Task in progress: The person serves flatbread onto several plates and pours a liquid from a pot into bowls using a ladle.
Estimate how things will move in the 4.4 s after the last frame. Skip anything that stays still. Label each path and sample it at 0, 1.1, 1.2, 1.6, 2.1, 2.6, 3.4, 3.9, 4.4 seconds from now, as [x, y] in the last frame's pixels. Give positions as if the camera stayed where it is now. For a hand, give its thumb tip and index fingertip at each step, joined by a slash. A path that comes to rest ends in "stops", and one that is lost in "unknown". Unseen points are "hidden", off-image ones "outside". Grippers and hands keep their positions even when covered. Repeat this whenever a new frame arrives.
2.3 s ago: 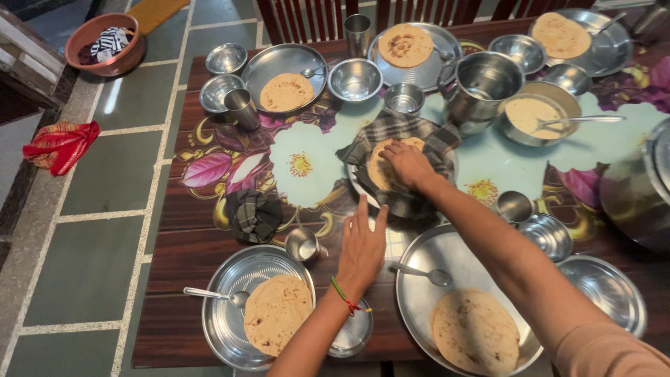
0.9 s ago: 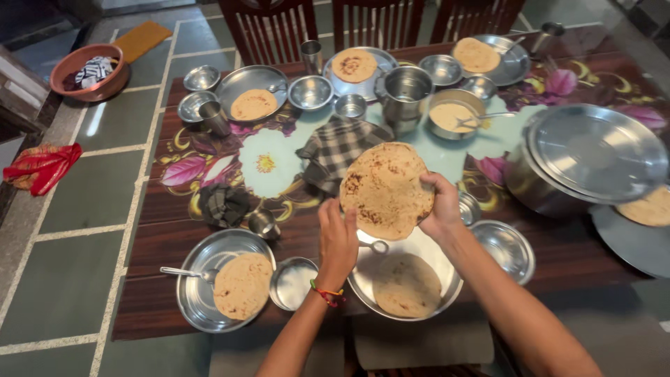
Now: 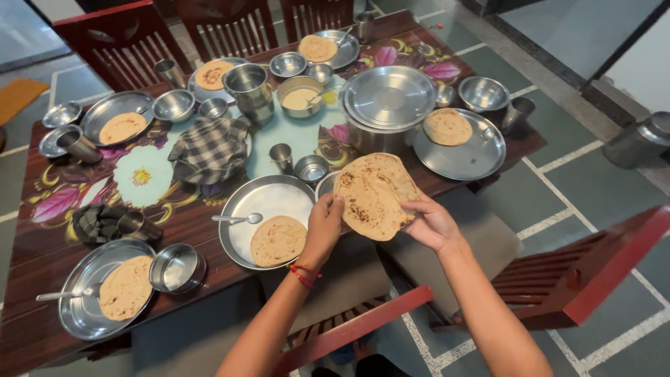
flatbread with large brown patches: [376, 196] [445, 203] [451, 195] [451, 179] [430, 185] [427, 189] [427, 184] [437, 155] hidden
lightly speckled flatbread: [447, 127] [447, 127] [447, 127] [447, 127] [441, 141] [444, 129] [431, 176] [439, 151] [450, 125]
left hand: [340, 197]/[348, 201] [425, 205]/[423, 200] [433, 194]/[431, 194] [437, 179]/[431, 175] [422, 182]/[417, 179] [412, 177]/[416, 188] [422, 192]/[422, 190] [434, 160]/[431, 162] [445, 141]/[439, 139]
right hand: [406, 204]/[395, 180] [480, 201]/[462, 193] [483, 194]/[471, 188] [485, 163]/[469, 164] [455, 142]/[460, 137] [454, 122]/[461, 122] [446, 158]/[449, 151] [459, 138]/[459, 134] [457, 126]/[462, 113]

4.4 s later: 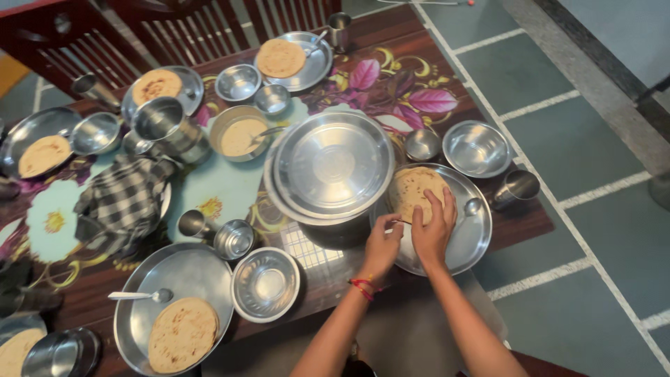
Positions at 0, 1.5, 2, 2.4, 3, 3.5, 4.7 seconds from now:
left hand: [400, 226]/[397, 217] [197, 373]/[178, 328] outside/[191, 367] outside outside outside/[529, 374] outside/[667, 202]
right hand: [418, 209]/[427, 192] [231, 361]/[192, 361] outside/[270, 357] outside outside outside outside/[663, 204]

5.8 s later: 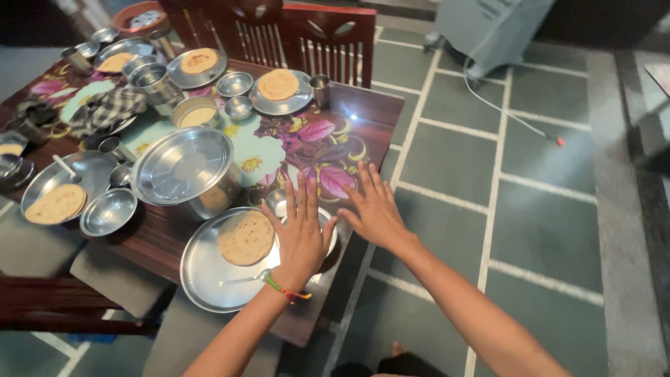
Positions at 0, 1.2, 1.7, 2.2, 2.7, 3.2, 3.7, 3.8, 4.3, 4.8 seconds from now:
shallow steel pot of creamy liquid: [196, 114] [196, 114] [196, 114] [196, 114] [207, 122] [234, 128] [236, 117] stops
steel ladle: [208, 129] [208, 129] [208, 129] [208, 129] [208, 129] [208, 129] [255, 114] [253, 110] [248, 116] [249, 122]
left hand: [336, 218]/[311, 179] [302, 127]/[279, 98] [283, 108]/[258, 86] [259, 113]/[237, 97] [259, 114]/[239, 98] [267, 118]/[245, 104] [265, 130]/[240, 122] [265, 130]/[239, 123] [259, 134]/[234, 143] [260, 128]/[233, 136]
right hand: [341, 214]/[343, 185] [306, 132]/[299, 118] [271, 112]/[265, 117] [220, 123]/[224, 135] [228, 131]/[225, 135] [258, 129]/[257, 134] [268, 111]/[264, 110] [264, 107]/[261, 105] [259, 109]/[266, 114] [264, 110]/[272, 116]

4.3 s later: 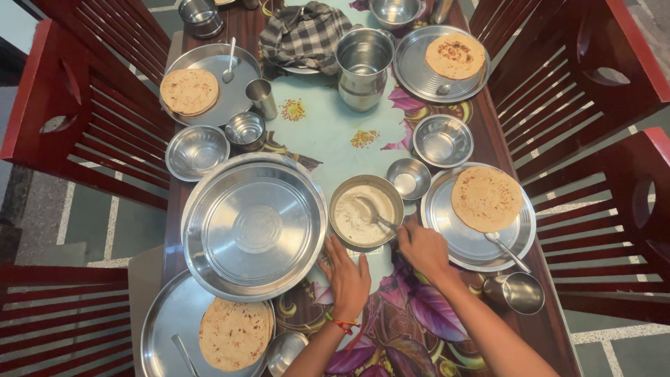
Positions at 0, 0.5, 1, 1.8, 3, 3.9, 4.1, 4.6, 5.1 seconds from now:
steel ladle: [382, 220] [379, 222] [392, 220] [432, 185] [410, 200] [382, 226] [386, 223] [403, 216] [432, 189]
left hand: [364, 256]/[331, 235] [370, 255]/[335, 232] [377, 249]/[343, 223] [389, 228]/[354, 200] [370, 238]/[339, 207] [369, 244]/[340, 212] [368, 243]/[339, 212] [377, 240]/[345, 208] [388, 232]/[356, 199]
right hand: [401, 228]/[405, 234] [408, 229]/[411, 238] [422, 226]/[426, 239] [460, 198]/[459, 214] [432, 212]/[431, 227] [401, 231]/[400, 227] [409, 230]/[410, 225] [426, 224]/[425, 219] [454, 202]/[453, 199]

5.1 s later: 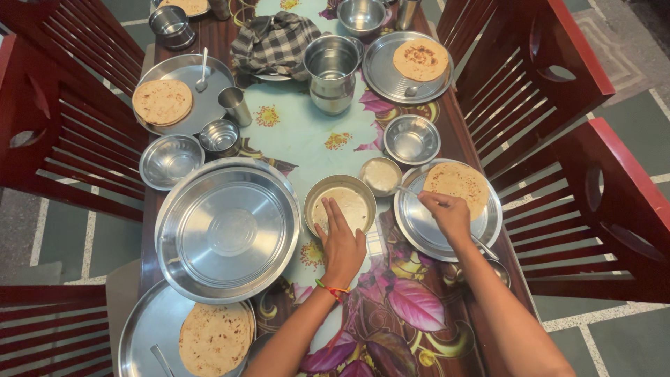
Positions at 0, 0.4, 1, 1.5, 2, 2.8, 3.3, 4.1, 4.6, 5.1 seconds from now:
steel ladle: [400, 186] [406, 179] [403, 189] [371, 210] [357, 222] [380, 207] [405, 186] [386, 199] [367, 215] [361, 224]
left hand: [360, 231]/[328, 199] [355, 230]/[324, 199] [343, 235]/[315, 202] [340, 240]/[314, 207] [340, 240]/[314, 208] [353, 236]/[324, 203] [356, 229]/[328, 196] [352, 229]/[326, 196] [349, 230]/[325, 196] [358, 224]/[333, 189]
right hand: [423, 198]/[423, 195] [418, 196]/[424, 188] [423, 202]/[422, 202] [381, 216]/[385, 209] [374, 227]/[377, 222] [401, 215]/[404, 211] [419, 197]/[427, 192] [409, 212]/[408, 207] [385, 217]/[384, 215] [398, 187]/[404, 175]

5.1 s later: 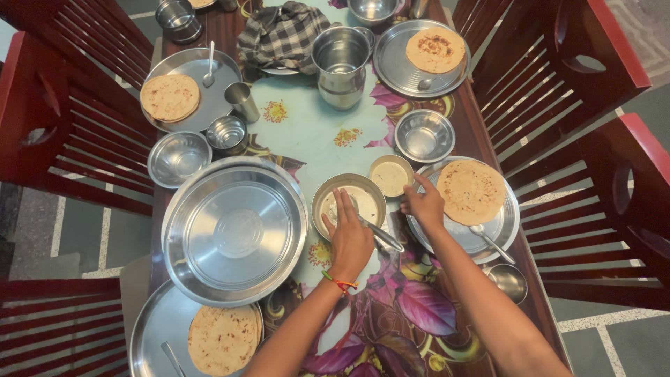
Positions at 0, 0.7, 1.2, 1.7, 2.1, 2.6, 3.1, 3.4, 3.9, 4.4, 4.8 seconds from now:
shallow steel pot of creamy liquid: [349, 207] [349, 207] [349, 207] [349, 207] [359, 218] [355, 298] [343, 344] stops
steel ladle: [377, 231] [377, 231] [377, 231] [377, 231] [377, 231] [377, 231] [377, 231] [357, 354] [353, 374] [345, 362] [345, 360]
small steel bowl: [390, 176] [409, 181] [435, 214] [441, 219] stops
left hand: [365, 228]/[340, 191] [401, 222]/[377, 184] [425, 249]/[408, 208] [395, 268]/[371, 230] [360, 307]/[328, 273] [326, 367]/[299, 328] [283, 371]/[254, 343] [268, 369]/[233, 343] [262, 353]/[237, 327] [274, 343]/[275, 339] [261, 346]/[263, 341]
right hand: [406, 188]/[414, 176] [426, 195]/[433, 179] [445, 231]/[457, 218] [394, 221]/[390, 213] [388, 219]/[388, 204] [390, 293]/[385, 276] [379, 350]/[376, 330] [373, 369]/[384, 358] outside/[374, 375] [371, 376]/[368, 359] outside/[369, 362]

